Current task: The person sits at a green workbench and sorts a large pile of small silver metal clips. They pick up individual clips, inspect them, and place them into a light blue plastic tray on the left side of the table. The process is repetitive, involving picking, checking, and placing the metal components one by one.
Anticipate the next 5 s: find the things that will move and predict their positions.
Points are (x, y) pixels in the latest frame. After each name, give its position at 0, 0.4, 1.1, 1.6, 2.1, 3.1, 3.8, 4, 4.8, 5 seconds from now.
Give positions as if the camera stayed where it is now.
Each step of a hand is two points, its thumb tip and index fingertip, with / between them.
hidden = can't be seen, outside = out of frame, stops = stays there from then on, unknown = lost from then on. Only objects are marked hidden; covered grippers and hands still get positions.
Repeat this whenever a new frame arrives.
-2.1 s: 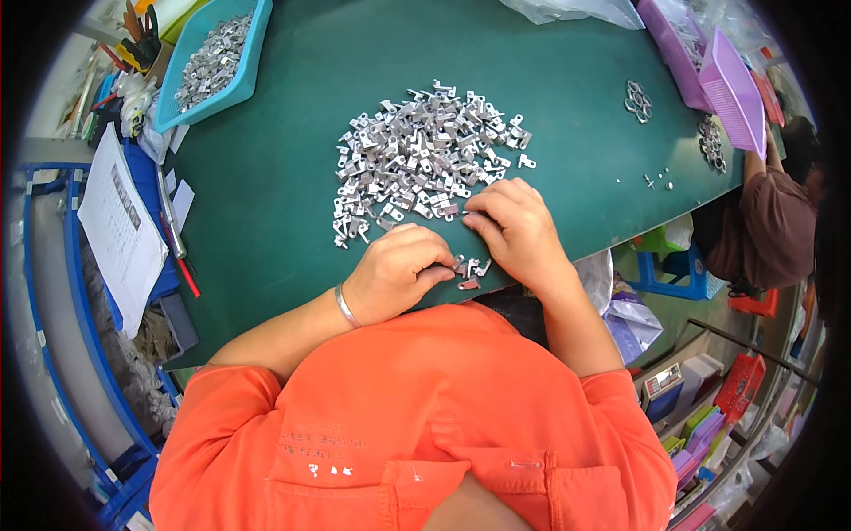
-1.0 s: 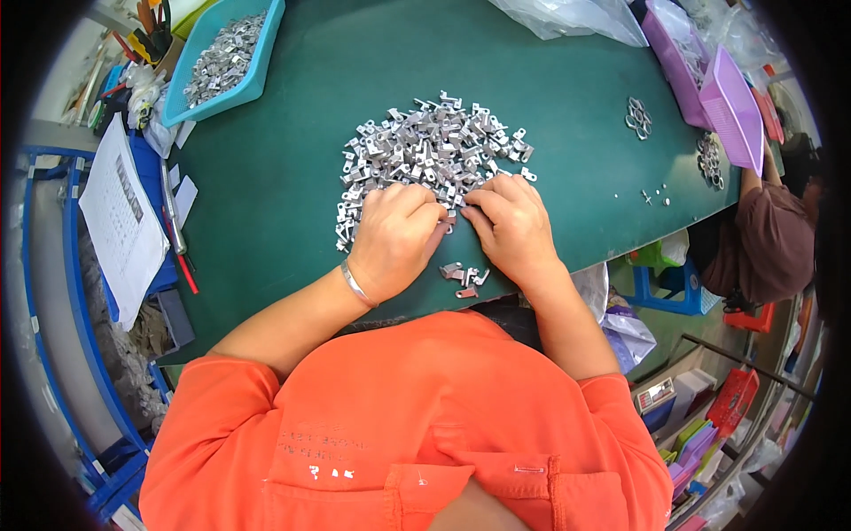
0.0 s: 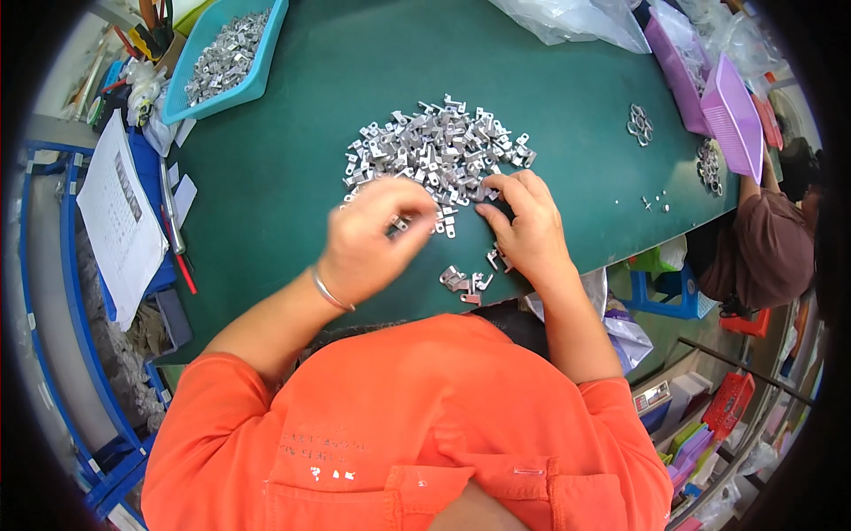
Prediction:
small silver metal clip: hidden hidden (462, 184) (467, 222) (430, 287) stops
small silver metal clip: hidden (484, 192) (510, 182) (496, 201) hidden hidden hidden hidden hidden hidden
left hand: (421, 210)/(418, 195) (229, 75)/(222, 65) (452, 182)/(459, 176) (455, 229)/(450, 221) (427, 246)/(435, 231) (425, 243)/(432, 232) (442, 203)/(448, 196) (436, 198)/(436, 189) (442, 229)/(447, 216) (445, 213)/(445, 204)
right hand: (489, 208)/(493, 187) (482, 202)/(488, 184) (513, 188)/(519, 183) (500, 212)/(504, 201) (454, 238)/(468, 231) (457, 236)/(465, 231) (488, 231)/(491, 228) (470, 194)/(478, 199) (468, 214)/(477, 216) (475, 209)/(482, 216)

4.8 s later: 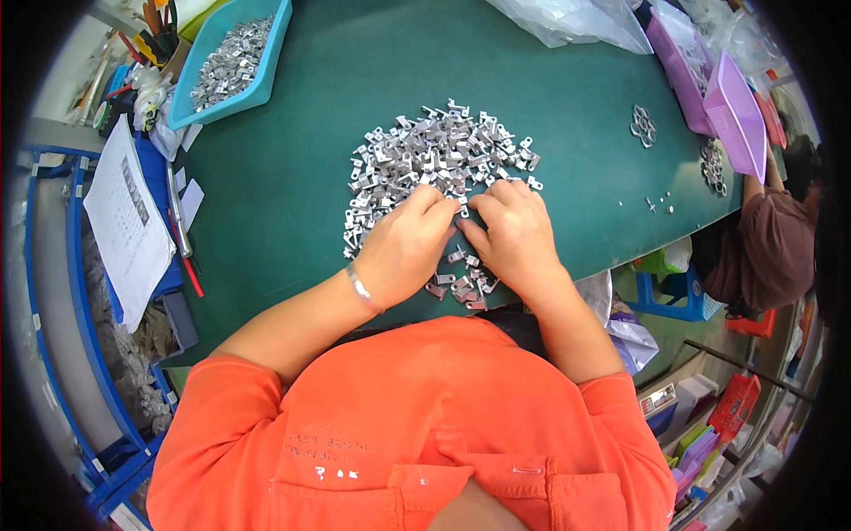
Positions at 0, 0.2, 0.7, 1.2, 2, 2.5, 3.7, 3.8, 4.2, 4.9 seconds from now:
small silver metal clip: hidden hidden (453, 224) (457, 260) hidden hidden hidden hidden hidden hidden
small silver metal clip: hidden hidden hidden hidden (420, 215) (450, 216) (478, 251) (471, 242) hidden hidden
handful of silver metal clips: hidden hidden hidden hidden (484, 268) (484, 268) (484, 268) (484, 268) (484, 268) (500, 251)
left hand: (446, 233)/(451, 220) (449, 217)/(449, 208) (443, 214)/(452, 209) (442, 259)/(449, 256) (411, 222)/(416, 208) (438, 216)/(443, 202) (462, 259)/(471, 251) (456, 258)/(464, 247) (433, 314)/(442, 232) (477, 243)/(468, 212)
right hand: (472, 218)/(481, 220) (479, 213)/(486, 219) (471, 219)/(481, 217) (467, 218)/(471, 206) (517, 208)/(515, 196) (523, 196)/(520, 189) (539, 191)/(541, 180) (540, 192)/(541, 183) (543, 194)/(542, 195) (466, 268)/(488, 213)

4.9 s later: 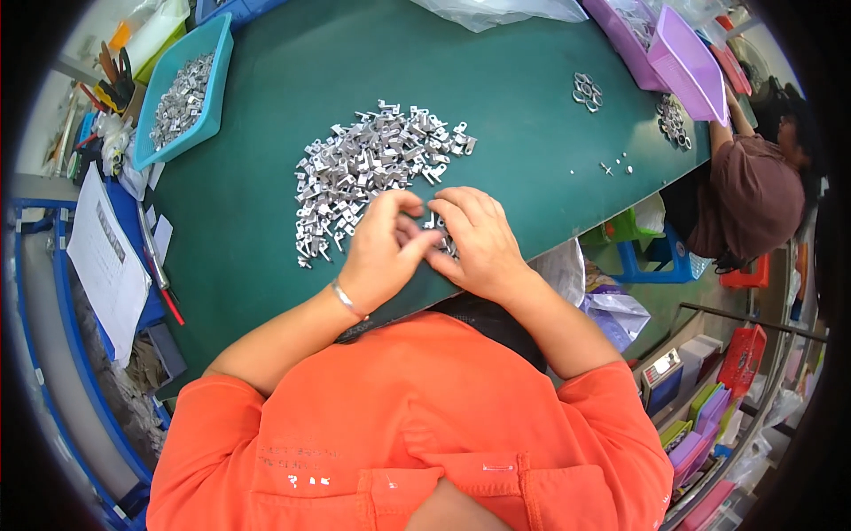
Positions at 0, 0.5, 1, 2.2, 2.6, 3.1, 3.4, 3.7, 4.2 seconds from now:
handful of silver metal clips: (439, 236) (536, 270) hidden hidden hidden hidden hidden hidden hidden
small silver metal clip: hidden hidden hidden (384, 222) (388, 231) (391, 253) (401, 236) (395, 249) (383, 257)
small silver metal clip: hidden hidden hidden (433, 205) (433, 225) (414, 259) (418, 252) stops
small silver metal clip: hidden hidden hidden (402, 252) (399, 266) (395, 282) (390, 277) stops
small silver metal clip: hidden hidden hidden hidden (458, 197) (458, 197) (460, 200) (460, 216) (443, 233)
left hand: (429, 235)/(415, 206) (389, 242)/(386, 229) (320, 262)/(280, 209) (385, 227)/(388, 212) (385, 229)/(392, 234) (397, 257)/(389, 244) (401, 240)/(401, 242) (391, 250)/(392, 251) (378, 252)/(379, 251)
right hand: (422, 262)/(434, 203) (509, 264)/(515, 254) (522, 262)/(527, 254) (440, 217)/(440, 196) (440, 236)/(441, 220) (438, 265)/(431, 257) (468, 197)/(471, 177) (466, 210)/(459, 193) (451, 238)/(446, 232)

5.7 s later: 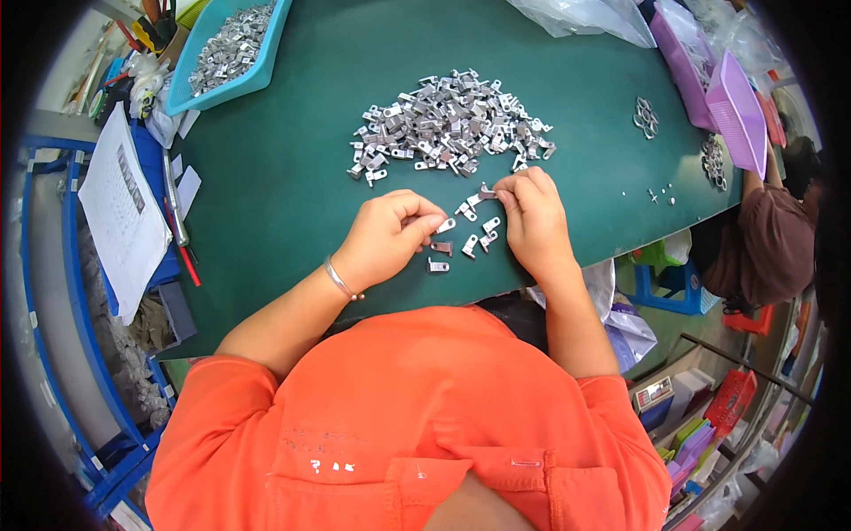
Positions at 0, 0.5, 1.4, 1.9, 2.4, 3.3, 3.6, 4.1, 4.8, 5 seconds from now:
small silver metal clip: (487, 192) (472, 205) hidden hidden hidden hidden hidden hidden hidden hidden
small silver metal clip: hidden hidden (522, 174) (525, 187) (504, 264) hidden hidden hidden hidden hidden
small silver metal clip: hidden hidden hidden hidden hidden (518, 145) (510, 175) (489, 217) hidden hidden
small silver metal clip: hidden hidden hidden hidden hidden hidden (452, 192) (446, 217) hidden hidden
left hand: (440, 220)/(441, 221) (450, 201)/(448, 192) (443, 229)/(449, 211) (462, 183)/(471, 171) (453, 201)/(467, 176) (455, 192)/(457, 181) (442, 198)/(448, 189) (434, 221)/(437, 211) (435, 168)/(433, 154) (437, 173)/(433, 159)
right hand: (502, 194)/(501, 190) (478, 204)/(478, 192) (513, 202)/(516, 195) (528, 194)/(526, 191) (518, 176)/(525, 160) (520, 153)/(522, 140) (517, 183)/(519, 172) (507, 162)/(508, 154) (485, 157)/(484, 154) (496, 165)/(491, 164)

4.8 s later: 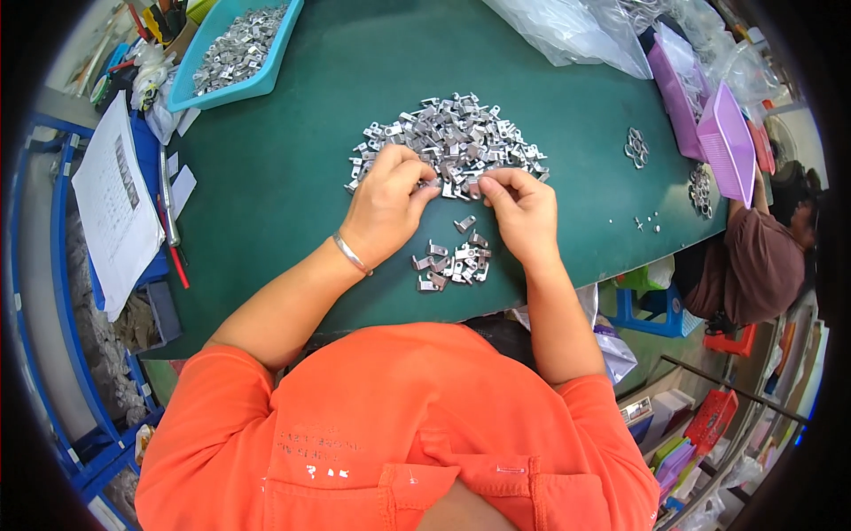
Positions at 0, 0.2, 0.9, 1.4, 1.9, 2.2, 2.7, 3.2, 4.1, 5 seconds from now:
small silver metal clip: (431, 185) (444, 189) (441, 204) hidden hidden hidden hidden hidden hidden hidden
small silver metal clip: (475, 186) (486, 197) (477, 209) (466, 203) hidden hidden hidden hidden hidden hidden
small silver metal clip: hidden hidden hidden hidden (454, 180) (452, 203) (438, 253) hidden hidden hidden
small silver metal clip: hidden hidden hidden hidden (467, 186) (478, 198) (467, 251) hidden hidden hidden
small silver metal clip: hidden hidden hidden hidden hidden hidden (452, 204) (469, 209) hidden hidden
small silver metal clip: hidden hidden hidden hidden hidden hidden hidden hidden (464, 187) (476, 216)
left hand: (431, 188)/(431, 175) (433, 194)/(430, 180) (432, 208)/(430, 193) (303, 78)/(299, 65) (445, 189)/(447, 184) (435, 193)/(438, 189) (423, 256)/(429, 249) (427, 199)/(431, 190) (424, 229)/(424, 219) (426, 227)/(432, 220)
right hand: (480, 181)/(479, 178) (491, 189)/(486, 188) (477, 215)/(474, 214) (475, 206)/(475, 204) (474, 192)/(474, 182) (487, 189)/(481, 189) (479, 241)/(478, 234) (477, 212)/(473, 216) (469, 197)/(471, 191) (483, 211)/(478, 210)

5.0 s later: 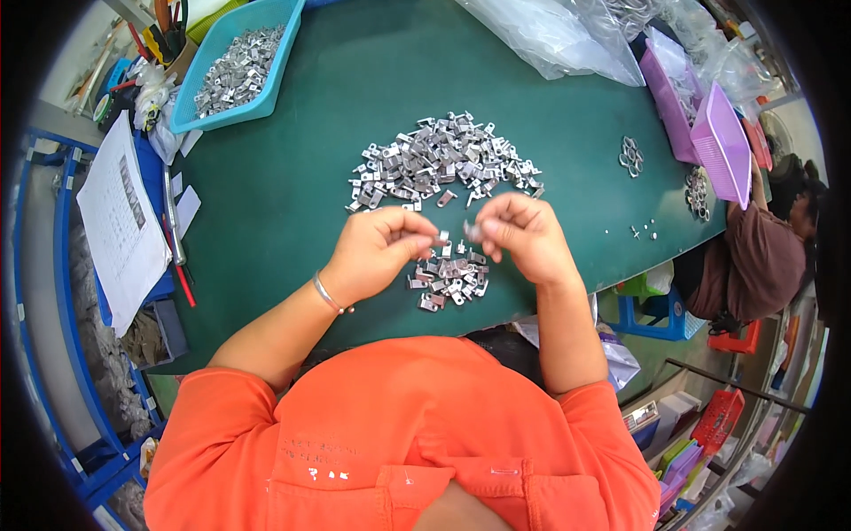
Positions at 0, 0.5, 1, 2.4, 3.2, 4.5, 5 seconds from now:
small silver metal clip: hidden (465, 208) (468, 237) hidden hidden hidden hidden
small silver metal clip: (447, 198) (427, 201) (441, 226) hidden hidden hidden hidden
left hand: (425, 244)/(432, 237) (419, 215)/(422, 203) (424, 215)/(435, 212) (418, 228)/(424, 210) (423, 217)/(424, 201) (417, 206)/(420, 200) (436, 222)/(436, 215)
right hand: (480, 227)/(476, 227) (462, 223)/(471, 210) (480, 202)/(481, 192) (453, 204)/(457, 197) (471, 214)/(473, 201) (499, 239)/(495, 232) (514, 214)/(514, 204)

